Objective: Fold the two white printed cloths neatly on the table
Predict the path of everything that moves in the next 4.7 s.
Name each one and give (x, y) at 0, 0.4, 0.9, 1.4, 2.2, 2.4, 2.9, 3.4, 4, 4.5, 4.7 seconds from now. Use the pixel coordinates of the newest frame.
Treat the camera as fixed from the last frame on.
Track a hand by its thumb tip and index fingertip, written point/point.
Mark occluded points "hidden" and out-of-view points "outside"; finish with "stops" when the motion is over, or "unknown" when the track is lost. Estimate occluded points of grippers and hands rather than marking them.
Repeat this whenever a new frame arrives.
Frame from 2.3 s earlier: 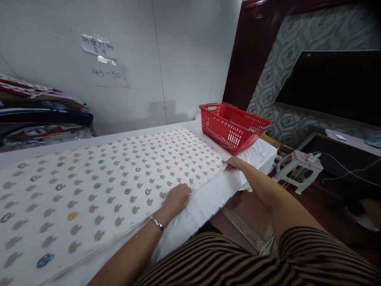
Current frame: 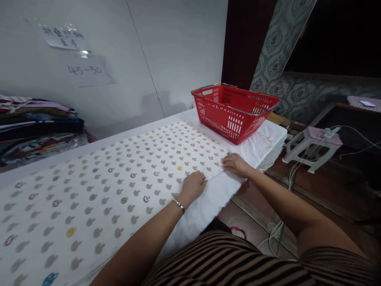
left hand: (205, 181)/(204, 182) (203, 178)/(202, 182) (204, 179)/(204, 182) (203, 184)/(204, 184) (203, 184)/(204, 185) (202, 183)/(204, 182) (207, 178)/(210, 176) (208, 178)/(210, 178) (209, 179)/(212, 178) (212, 176)/(212, 177) (213, 177)/(213, 178)
right hand: (224, 168)/(222, 169) (224, 168)/(222, 169) (224, 162)/(220, 164) (226, 167)/(221, 169) (228, 167)/(224, 166) (229, 164)/(224, 163) (231, 163)/(226, 164) (232, 163)/(226, 162) (234, 159)/(229, 159) (227, 170)/(222, 169) (228, 168)/(225, 169)

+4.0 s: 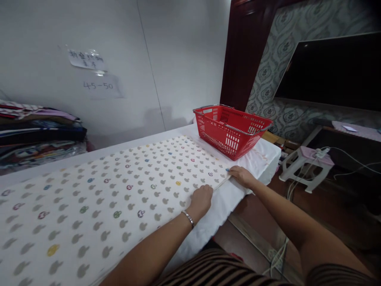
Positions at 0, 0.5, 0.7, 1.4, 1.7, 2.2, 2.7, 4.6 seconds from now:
white mushroom-print cloth: (98, 198) (100, 197) (100, 198) (101, 198) (102, 198) (101, 197) (101, 197) (131, 201)
left hand: (207, 194)/(210, 194) (210, 192)/(210, 193) (211, 193)/(211, 194) (211, 189)/(211, 191) (213, 191)/(214, 191) (217, 193)/(216, 192) (216, 192)/(217, 192) (147, 247)/(148, 246)
right hand: (232, 175)/(227, 175) (225, 185)/(220, 184) (226, 184)/(223, 185) (223, 186)/(221, 185) (224, 185)/(221, 185) (226, 185)/(225, 187) (230, 183)/(223, 183) (200, 204)/(191, 193)

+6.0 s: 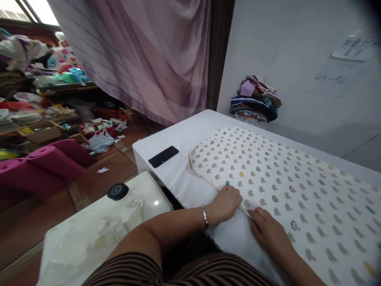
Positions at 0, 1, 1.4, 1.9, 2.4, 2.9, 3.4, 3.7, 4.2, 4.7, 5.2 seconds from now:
white mushroom-print cloth: (290, 184) (265, 169) stops
left hand: (238, 203)/(237, 203) (194, 170)/(196, 171) (193, 169)/(195, 171) (187, 172)/(193, 172) (187, 165)/(189, 168) (187, 170)/(189, 172) (186, 170)/(185, 173) (185, 162)/(184, 164) (183, 161)/(183, 161) (185, 157)/(183, 162) (179, 160)/(181, 154)
right hand: (251, 219)/(246, 214) (219, 192)/(220, 193) (217, 189)/(218, 191) (213, 191)/(213, 190) (217, 192)/(211, 191) (206, 188)/(207, 188) (203, 183)/(202, 187) (202, 185)/(199, 186) stops

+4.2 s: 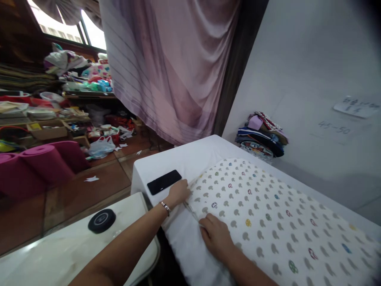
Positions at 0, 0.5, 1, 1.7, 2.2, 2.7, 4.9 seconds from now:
white mushroom-print cloth: (282, 223) (284, 224) (281, 222) (283, 217) (281, 215) (287, 218) (277, 215)
left hand: (187, 190)/(186, 190) (189, 186)/(186, 192) (183, 189)/(185, 182) (188, 182)/(190, 178) (230, 159)/(225, 160) (245, 187)/(248, 184) (229, 162)/(227, 160)
right hand: (205, 229)/(200, 229) (205, 229)/(201, 229) (205, 228)/(201, 229) (203, 230)/(196, 224) (190, 227)/(190, 228) (190, 229)/(190, 228) unknown

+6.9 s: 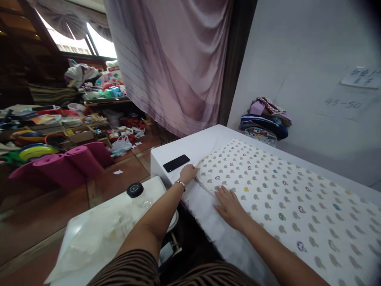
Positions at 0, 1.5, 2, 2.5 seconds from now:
white mushroom-print cloth: (285, 195) (276, 190) (276, 188) (279, 188)
right hand: (217, 206)/(214, 193) (235, 213)/(232, 217) (233, 216)/(228, 213) (233, 212)/(227, 213)

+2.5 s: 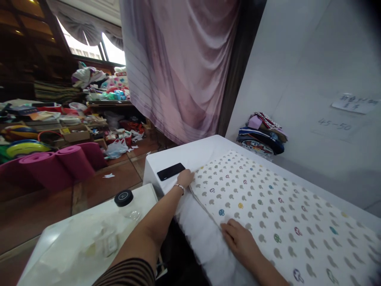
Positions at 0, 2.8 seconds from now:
white mushroom-print cloth: (276, 207) (269, 202)
left hand: (193, 173)/(191, 176) (212, 162)/(208, 163)
right hand: (226, 231)/(220, 232) (231, 226)/(226, 220)

